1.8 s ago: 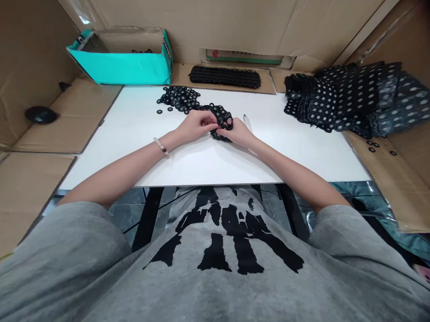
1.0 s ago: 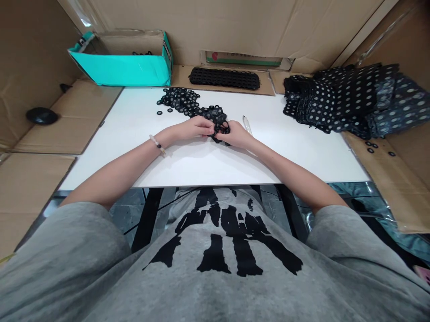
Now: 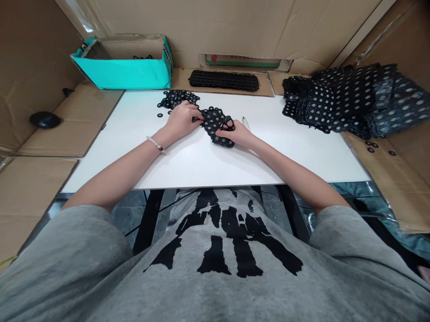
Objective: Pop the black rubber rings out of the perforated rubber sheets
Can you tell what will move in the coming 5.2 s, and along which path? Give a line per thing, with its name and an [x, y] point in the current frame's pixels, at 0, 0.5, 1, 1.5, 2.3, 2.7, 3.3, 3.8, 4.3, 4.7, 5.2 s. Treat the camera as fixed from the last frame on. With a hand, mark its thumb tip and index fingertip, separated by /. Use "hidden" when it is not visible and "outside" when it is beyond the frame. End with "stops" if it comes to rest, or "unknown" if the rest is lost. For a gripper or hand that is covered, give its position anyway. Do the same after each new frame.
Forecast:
left hand: [204, 121]/[205, 122] [216, 133]/[214, 135] [215, 138]/[211, 136] stops
right hand: [206, 134]/[223, 132] [210, 134]/[220, 133] [211, 133]/[220, 133] [214, 134]/[221, 136] [216, 135]/[219, 137] [215, 136]/[219, 138] [214, 138]/[218, 138] stops

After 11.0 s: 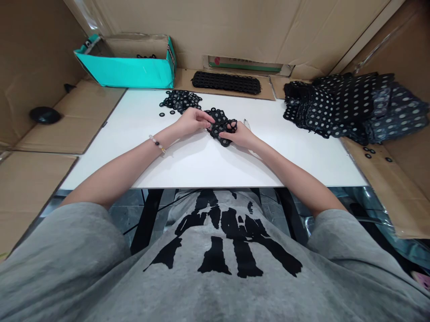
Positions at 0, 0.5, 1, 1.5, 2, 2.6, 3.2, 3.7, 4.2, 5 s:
left hand: [213, 127]/[212, 125] [199, 100]/[193, 97] [197, 114]/[194, 116] [219, 140]/[217, 136] [218, 138]/[215, 134] [217, 135]/[215, 133] [214, 132]/[214, 132] [212, 119]/[205, 115] [191, 109]/[185, 109] [214, 126]/[217, 129]
right hand: [213, 137]/[229, 131] [217, 135]/[228, 131] [215, 137]/[230, 130] [215, 135]/[228, 132] [209, 136]/[229, 131] [208, 134]/[225, 132] [213, 134]/[226, 133] [216, 126]/[226, 125] [214, 129]/[227, 128] [213, 133]/[225, 132]

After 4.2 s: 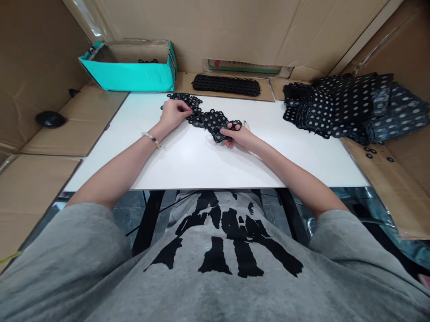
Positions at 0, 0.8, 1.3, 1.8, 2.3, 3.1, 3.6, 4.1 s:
left hand: [191, 112]/[186, 111] [214, 128]/[217, 131] [213, 131]/[217, 134] stops
right hand: [215, 131]/[227, 129] [213, 135]/[225, 134] [214, 134]/[223, 134] [215, 139]/[224, 138] [215, 142]/[225, 142] stops

